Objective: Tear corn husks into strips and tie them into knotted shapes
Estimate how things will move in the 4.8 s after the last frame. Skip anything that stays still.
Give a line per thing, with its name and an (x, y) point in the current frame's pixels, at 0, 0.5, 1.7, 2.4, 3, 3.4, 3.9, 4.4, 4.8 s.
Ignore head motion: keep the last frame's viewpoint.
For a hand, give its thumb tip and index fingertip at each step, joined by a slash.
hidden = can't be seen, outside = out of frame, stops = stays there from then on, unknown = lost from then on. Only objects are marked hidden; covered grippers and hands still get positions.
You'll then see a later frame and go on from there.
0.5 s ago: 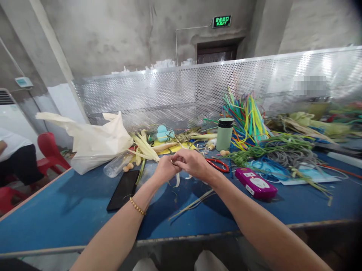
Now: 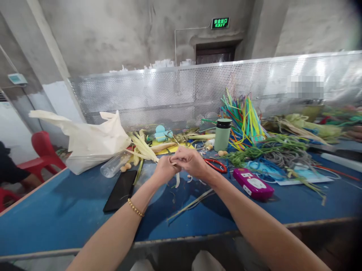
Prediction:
pale knotted corn husk strips: (178, 170) (181, 160) (180, 161) (176, 161) (173, 158) (171, 157) (167, 156) (172, 157) (172, 156)
left hand: (181, 168)/(176, 169) (185, 160)/(178, 165) (184, 159)/(180, 163) (179, 153)/(176, 159) (173, 146)/(178, 155) (170, 144)/(173, 153) (165, 142)/(167, 151) (170, 144)/(172, 153) (171, 144)/(172, 152)
right hand: (174, 158)/(172, 163) (180, 154)/(181, 159) (178, 154)/(183, 160) (173, 158)/(180, 168) (174, 165)/(180, 169) (171, 163)/(177, 168) (172, 165)/(177, 169) (171, 158)/(173, 164) (172, 157)/(175, 162)

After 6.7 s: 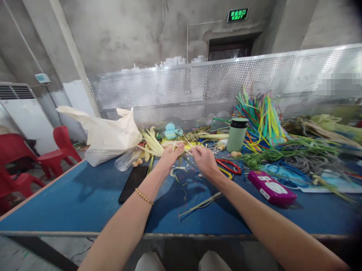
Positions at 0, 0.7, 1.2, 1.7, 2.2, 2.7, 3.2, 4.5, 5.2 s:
pale knotted corn husk strips: (184, 150) (189, 158) (192, 160) (188, 159) (187, 158) (186, 158) (186, 160) (189, 167) (193, 163)
left hand: (185, 144)/(185, 149) (191, 159)/(187, 161) (195, 160)/(190, 164) (191, 155)/(185, 159) (191, 157)/(184, 159) (189, 160)/(184, 162) (194, 167)/(190, 166) (196, 175)/(189, 172) (200, 167)/(193, 170)
right hand: (193, 149)/(192, 156) (187, 152)/(188, 155) (189, 151)/(191, 156) (187, 152)/(191, 160) (186, 155)/(191, 160) (190, 152)/(187, 154) (186, 160)/(184, 163) (185, 158)/(186, 160) (190, 150)/(191, 151)

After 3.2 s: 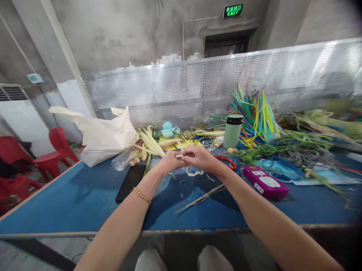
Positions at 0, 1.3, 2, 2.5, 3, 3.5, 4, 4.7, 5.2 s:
pale knotted corn husk strips: (183, 158) (186, 164) (190, 160) (189, 162) (180, 153) (183, 154) (181, 152) (178, 150) (182, 153)
left hand: (190, 165)/(186, 164) (192, 172)/(185, 170) (196, 164)/(189, 167) (199, 168)/(191, 170) (183, 149)/(182, 150) (184, 149)/(183, 153) (186, 153)/(180, 158) (181, 150)/(176, 156) (182, 151)/(179, 154)
right hand: (183, 158)/(180, 160) (181, 156)/(182, 157) (186, 148)/(187, 149) (184, 149)/(185, 151) (185, 147)/(187, 154) (180, 153)/(181, 159) (181, 154)/(184, 155) (178, 154)/(182, 156) (191, 142)/(190, 146)

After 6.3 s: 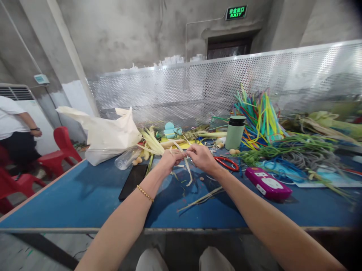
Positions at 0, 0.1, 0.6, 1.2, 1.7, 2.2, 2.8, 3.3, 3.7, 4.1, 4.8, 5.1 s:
left hand: (188, 155)/(184, 157) (188, 156)/(184, 158) (186, 149)/(186, 154) (189, 155)/(183, 159) (190, 156)/(184, 161) (189, 149)/(187, 158) (192, 158)/(187, 159) (192, 159)/(187, 160) (191, 151)/(188, 156) (193, 156)/(189, 158) (193, 159)/(189, 160) (192, 162)/(187, 162)

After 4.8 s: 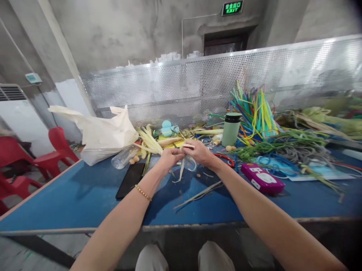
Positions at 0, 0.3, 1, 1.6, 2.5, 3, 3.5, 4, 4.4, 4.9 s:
pale knotted corn husk strips: (184, 157) (185, 156) (181, 151) (180, 152) (178, 150) (187, 157) (184, 152) (180, 149) stops
left hand: (190, 156)/(186, 157) (189, 159)/(184, 160) (183, 151)/(180, 150) (183, 150)/(179, 151) (182, 149)/(178, 151) (192, 157)/(187, 159) (185, 150)/(183, 151) (180, 151)/(180, 148) (182, 149)/(181, 149) (182, 148)/(179, 150)
right hand: (184, 150)/(184, 154) (183, 151)/(183, 153) (188, 142)/(188, 145) (181, 152)/(184, 157) (180, 151)/(183, 157) (182, 148)/(187, 150) (190, 142)/(190, 147) (186, 151)/(185, 156) (186, 154)/(182, 155) (181, 152)/(184, 156)

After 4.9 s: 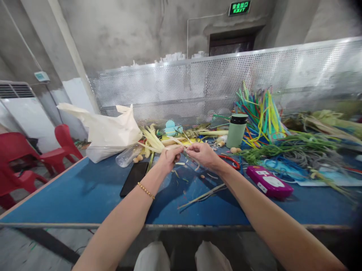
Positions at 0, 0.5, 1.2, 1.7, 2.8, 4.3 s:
pale knotted corn husk strips: (184, 148) (188, 151) (191, 151) (188, 148) (191, 152) (189, 152)
left hand: (186, 148)/(183, 150) (188, 151)/(184, 154) (191, 153)/(190, 155) (188, 149)/(185, 149) (192, 152)/(189, 154) (192, 152)/(188, 156)
right hand: (185, 152)/(188, 156) (192, 144)/(190, 147) (193, 144)/(193, 148) (189, 145)/(190, 143) (190, 141)/(188, 141) (187, 149)/(189, 151)

